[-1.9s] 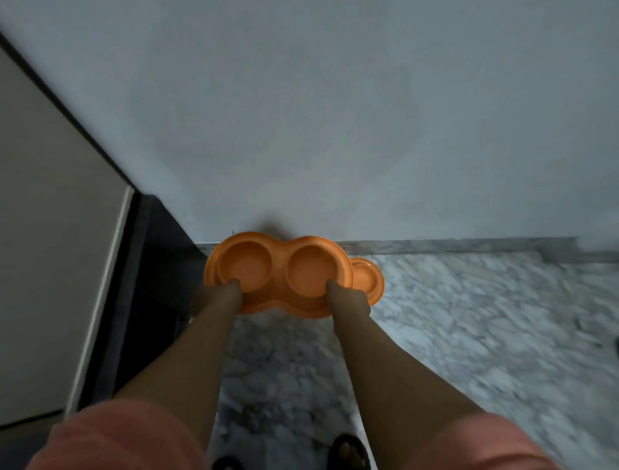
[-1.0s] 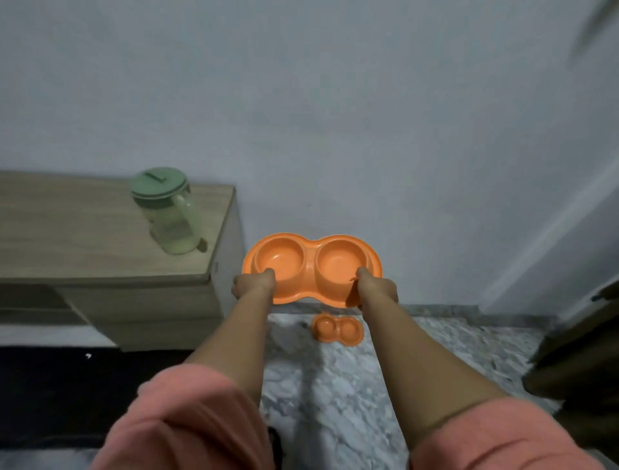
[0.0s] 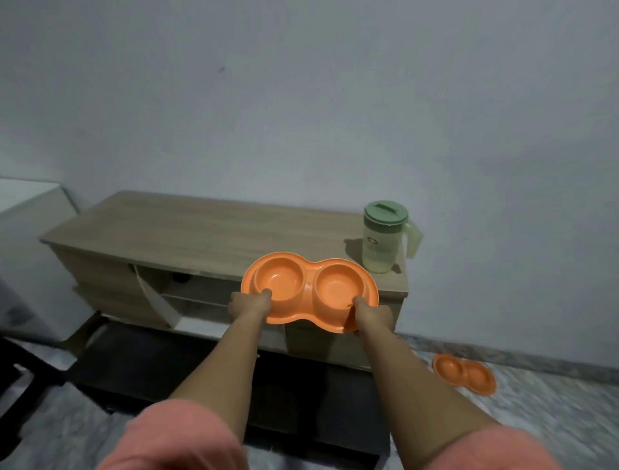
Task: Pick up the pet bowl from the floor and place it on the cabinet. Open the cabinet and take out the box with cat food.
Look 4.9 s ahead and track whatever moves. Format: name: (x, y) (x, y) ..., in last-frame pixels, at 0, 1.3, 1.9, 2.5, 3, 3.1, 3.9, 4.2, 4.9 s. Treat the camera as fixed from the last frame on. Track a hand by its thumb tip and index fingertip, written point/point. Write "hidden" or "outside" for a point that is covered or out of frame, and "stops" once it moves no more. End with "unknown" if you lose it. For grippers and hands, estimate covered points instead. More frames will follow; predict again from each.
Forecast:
large orange double pet bowl: (309, 291) (303, 250) stops
wooden cabinet door: (329, 345) (329, 345) (329, 345) (352, 331) (344, 330) (348, 331) (372, 366) (387, 373) (421, 381)
left hand: (267, 291)/(247, 297) (275, 248)/(263, 259) (258, 264)/(252, 261) (245, 295)/(254, 264) (241, 299)/(255, 265) (241, 300)/(257, 267) (271, 304)/(276, 272) (286, 305)/(286, 275) (303, 317)/(293, 291)
right hand: (352, 295)/(367, 309) (334, 246)/(347, 260) (335, 266)/(341, 275) (273, 307)/(275, 291) (270, 312)/(275, 289) (265, 318)/(275, 299) (352, 352)/(368, 333) (386, 369)/(398, 343) (363, 339)/(388, 322)

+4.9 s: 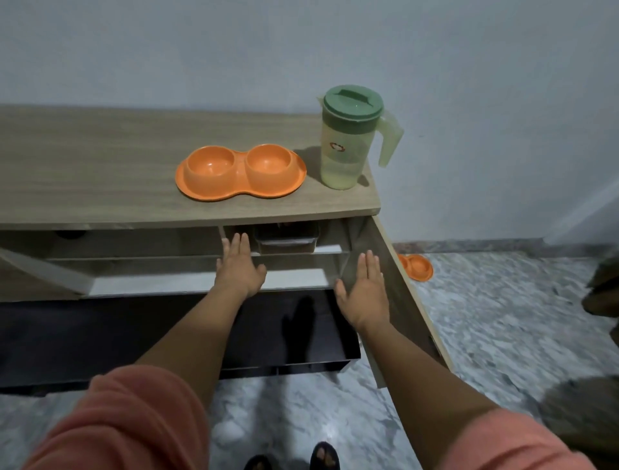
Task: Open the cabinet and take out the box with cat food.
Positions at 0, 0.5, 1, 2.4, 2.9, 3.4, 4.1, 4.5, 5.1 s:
clear plastic cat food box: (287, 238) (287, 238) (286, 244) (289, 268) (296, 253) (230, 141) (210, 90) (231, 93) (243, 121)
clear lid with blue label: (287, 230) (287, 230) (285, 234) (289, 258) (297, 231) (229, 93) (212, 64) (231, 75) (243, 109)
left hand: (260, 262)/(240, 231) (261, 244)/(242, 231) (260, 235)/(246, 229) (254, 269)/(254, 261) (231, 246)/(232, 231) (128, 113)/(145, 124) (160, 80)/(176, 92) (191, 76)/(203, 97) (205, 119)/(211, 131)
right hand: (341, 276)/(367, 250) (309, 252)/(334, 240) (307, 242)/(328, 231) (317, 273)/(319, 269) (346, 259)/(348, 253) (301, 121)/(304, 130) (248, 76)/(258, 91) (258, 84)/(261, 99) (272, 101)/(271, 118)

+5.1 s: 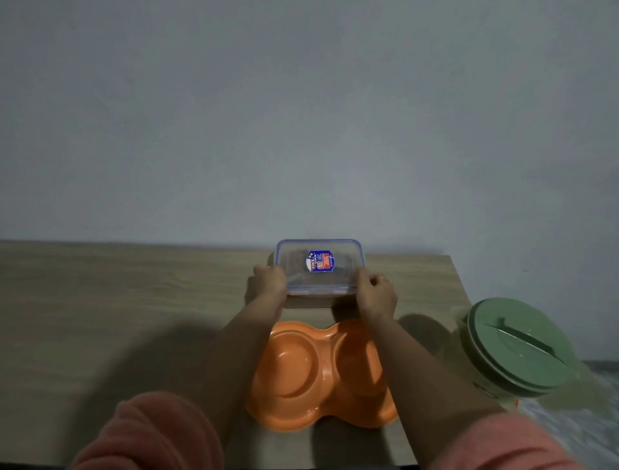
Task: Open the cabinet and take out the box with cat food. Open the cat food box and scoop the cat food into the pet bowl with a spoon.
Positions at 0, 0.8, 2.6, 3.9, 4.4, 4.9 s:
clear plastic cat food box: (320, 279) (320, 277) (305, 285) (300, 278) (298, 272) (296, 265)
clear lid with blue label: (320, 264) (322, 264) (213, 287) (179, 346) stops
metal spoon: hidden hidden (302, 276) (297, 272) (295, 268) (293, 262)
left hand: (273, 271)/(277, 277) (280, 240)/(270, 243) (159, 275)/(171, 269) (234, 257)/(240, 274) unknown
right hand: (363, 267)/(358, 282) (377, 251)/(383, 265) (223, 281)/(237, 284) (304, 276)/(303, 291) unknown

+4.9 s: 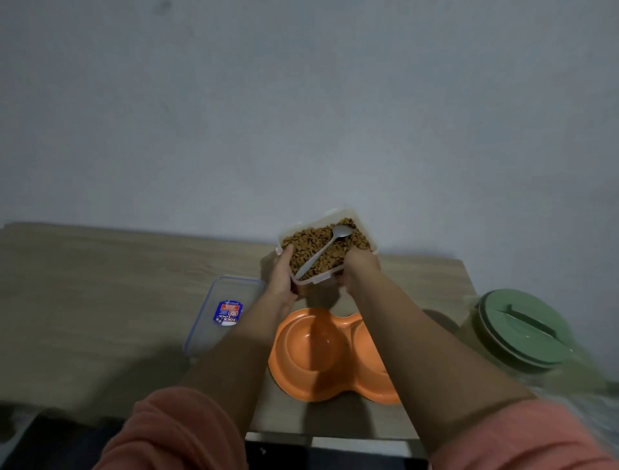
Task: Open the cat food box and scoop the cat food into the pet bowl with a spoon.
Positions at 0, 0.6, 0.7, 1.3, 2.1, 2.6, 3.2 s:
clear plastic cat food box: (327, 251) (269, 290) (259, 296) (228, 334) (219, 332) (231, 334) (244, 334)
metal spoon: (324, 249) (273, 283) (263, 289) (233, 324) (269, 272) (282, 287) (299, 285)
left hand: (292, 246)/(307, 252) (238, 277)/(249, 271) (220, 281)/(235, 272) (194, 299)/(238, 291) (172, 317)/(209, 311) (186, 321)/(221, 312) (204, 331)/(228, 317)
right hand: (341, 256)/(337, 251) (327, 257)/(323, 289) (335, 251)/(349, 253) (257, 286)/(238, 285) (295, 214)/(283, 238) (315, 248)/(297, 272) (326, 255)/(311, 274)

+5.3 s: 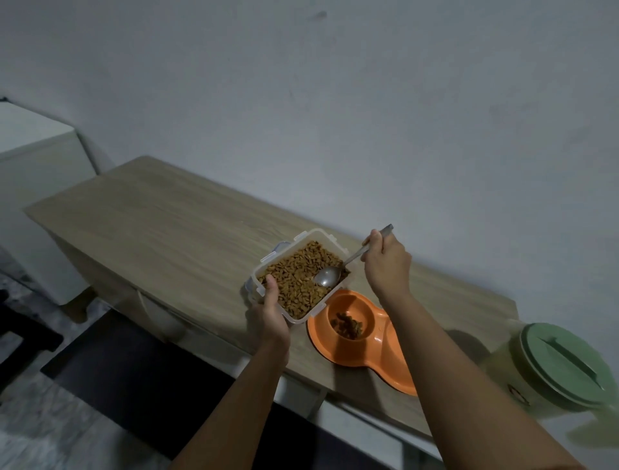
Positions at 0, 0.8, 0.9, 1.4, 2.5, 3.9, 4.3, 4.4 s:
metal spoon: (355, 256) (351, 259) (354, 258) (394, 278) (347, 257) (398, 290) (372, 256) (364, 244)
right hand: (377, 227)/(365, 242) (385, 243)/(369, 253) (391, 244)/(373, 253) (420, 262)/(402, 274) (373, 245)/(355, 254) (425, 278)/(409, 284) unknown

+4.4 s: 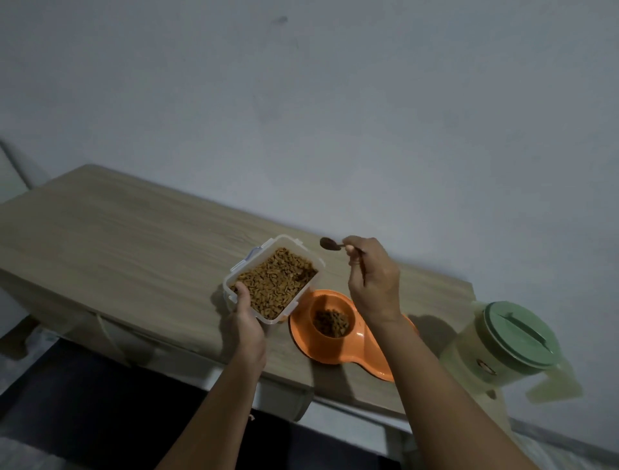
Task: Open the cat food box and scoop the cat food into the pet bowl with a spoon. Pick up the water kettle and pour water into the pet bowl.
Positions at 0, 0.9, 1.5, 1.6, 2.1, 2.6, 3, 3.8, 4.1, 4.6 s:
clear plastic cat food box: (274, 280) (251, 274) (277, 272) (282, 274) (358, 259) (364, 256) stops
metal spoon: (345, 246) (248, 272) (274, 265) (280, 265) (356, 251) (364, 250) stops
left hand: (241, 282)/(254, 281) (215, 252)/(247, 264) (242, 241)/(268, 253) (249, 239)/(271, 252) (335, 235)/(323, 236) (338, 237)/(329, 239) (336, 241)/(331, 238) (334, 233)/(329, 233) (354, 242)/(350, 235) (398, 364)/(391, 344)
right hand: (352, 248)/(344, 242) (251, 277)/(243, 260) (337, 256)/(339, 258) (342, 256)/(330, 266) (410, 261)/(394, 268) (408, 255)/(395, 261) (403, 259)/(391, 265) (430, 253)/(428, 260) (457, 247)/(457, 251) (550, 340)/(557, 329)

